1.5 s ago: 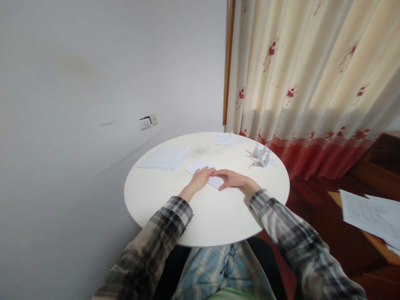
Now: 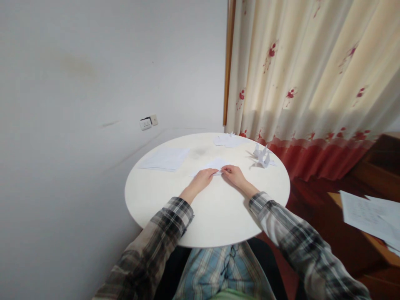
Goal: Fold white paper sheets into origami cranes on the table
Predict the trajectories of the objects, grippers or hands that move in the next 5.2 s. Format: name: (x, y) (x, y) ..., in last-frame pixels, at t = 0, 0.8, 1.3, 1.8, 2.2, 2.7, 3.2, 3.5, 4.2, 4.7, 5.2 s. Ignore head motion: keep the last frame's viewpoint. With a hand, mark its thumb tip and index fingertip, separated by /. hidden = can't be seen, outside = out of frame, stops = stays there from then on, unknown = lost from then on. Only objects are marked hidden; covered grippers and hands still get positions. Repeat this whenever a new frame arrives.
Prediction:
left hand: (212, 176)/(219, 171) (205, 169)/(204, 158) (212, 175)/(215, 172) (218, 180)/(216, 172) (216, 178)/(214, 171) (212, 176)/(212, 171) (212, 176)/(213, 170) (215, 175)/(214, 171) (215, 177)/(215, 169) (213, 175)/(211, 168) (215, 177)/(208, 168)
right hand: (224, 171)/(221, 171) (233, 161)/(230, 164) (229, 169)/(230, 165) (230, 168)/(231, 156) (228, 173)/(220, 170) (227, 177)/(219, 178) (223, 176)/(219, 178) (221, 176)/(218, 176) (216, 178)/(213, 171) unknown

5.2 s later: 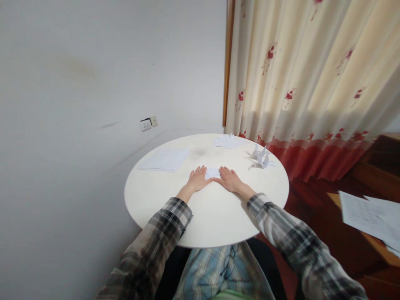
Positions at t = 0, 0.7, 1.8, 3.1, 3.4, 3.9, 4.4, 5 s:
left hand: (214, 178)/(207, 169) (213, 173)/(209, 168) (206, 175)/(211, 168) (208, 167)/(209, 165) (207, 168)/(209, 166) (205, 169)/(209, 165) (206, 170)/(209, 166) (208, 171)/(214, 168)
right hand: (214, 179)/(218, 170) (219, 177)/(220, 170) (220, 173)/(222, 165) (223, 172)/(224, 162) (223, 172)/(223, 163) (225, 174)/(222, 164) (224, 172)/(219, 166) (226, 170)/(222, 168)

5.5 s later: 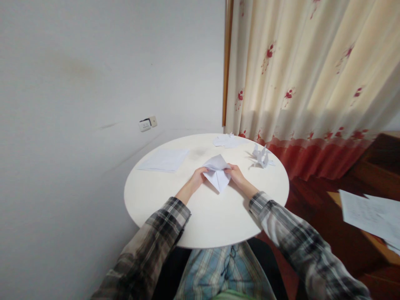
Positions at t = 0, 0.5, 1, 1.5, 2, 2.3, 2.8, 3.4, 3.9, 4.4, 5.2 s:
folded white origami paper: (217, 174) (216, 174) (215, 178) (215, 184) (214, 184) (212, 183) (214, 179) (216, 172) (216, 173) (216, 173) (219, 169)
left hand: (208, 170)/(213, 168) (208, 161)/(215, 166) (198, 158)/(214, 165) (214, 170)/(212, 167) (212, 169)/(212, 169) (210, 166)/(209, 168) (214, 170)/(212, 166) (214, 171)/(213, 169) (214, 171)/(213, 169) (213, 171)/(213, 170) (221, 181)/(218, 165)

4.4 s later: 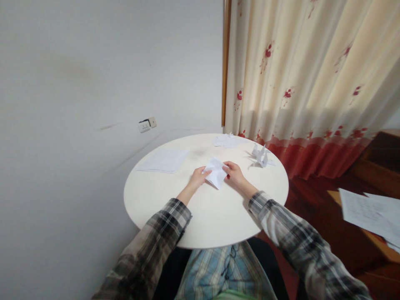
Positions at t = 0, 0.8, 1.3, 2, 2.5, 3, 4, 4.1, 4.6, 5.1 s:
left hand: (213, 171)/(213, 170) (221, 181)/(218, 165) (218, 175)/(218, 167) (206, 176)/(213, 173) (207, 171)/(210, 168) (209, 170)/(210, 169) (219, 179)/(221, 174) stops
right hand: (222, 168)/(221, 168) (226, 169)/(226, 167) (226, 169)/(225, 167) (222, 168)/(221, 168) (218, 177)/(215, 170) (223, 170)/(221, 175) (223, 174)/(220, 172) (223, 173)/(221, 172) (225, 171)/(221, 169) (226, 168)/(223, 167)

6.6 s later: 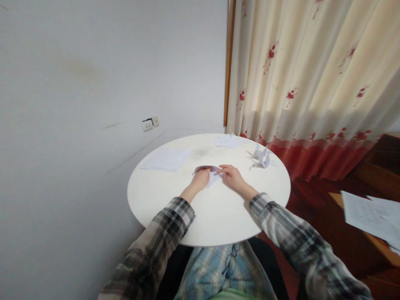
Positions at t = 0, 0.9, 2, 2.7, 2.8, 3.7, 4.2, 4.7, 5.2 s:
left hand: (207, 173)/(212, 168) (216, 178)/(217, 169) (219, 180)/(218, 169) (219, 180)/(218, 168) (219, 180)/(218, 168) (219, 175)/(221, 168) (221, 179)/(222, 175) (221, 179)/(222, 176) (223, 182)/(223, 176)

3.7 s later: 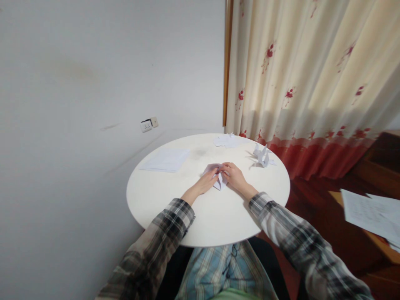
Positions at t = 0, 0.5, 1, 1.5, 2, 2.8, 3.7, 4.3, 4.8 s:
left hand: (218, 175)/(221, 168) (221, 179)/(222, 175) (221, 179)/(221, 176) (223, 182)/(222, 176) (224, 185)/(222, 176) (219, 178)/(219, 173) (216, 178)/(218, 173) (219, 175)/(217, 177) (220, 177)/(216, 176)
right hand: (224, 173)/(218, 172) (224, 175)/(218, 174) (222, 176)/(219, 174) (222, 177)/(220, 175) (222, 177)/(220, 175) (223, 176)/(218, 172) (219, 179)/(219, 162) (218, 180)/(217, 166) (218, 180)/(216, 165)

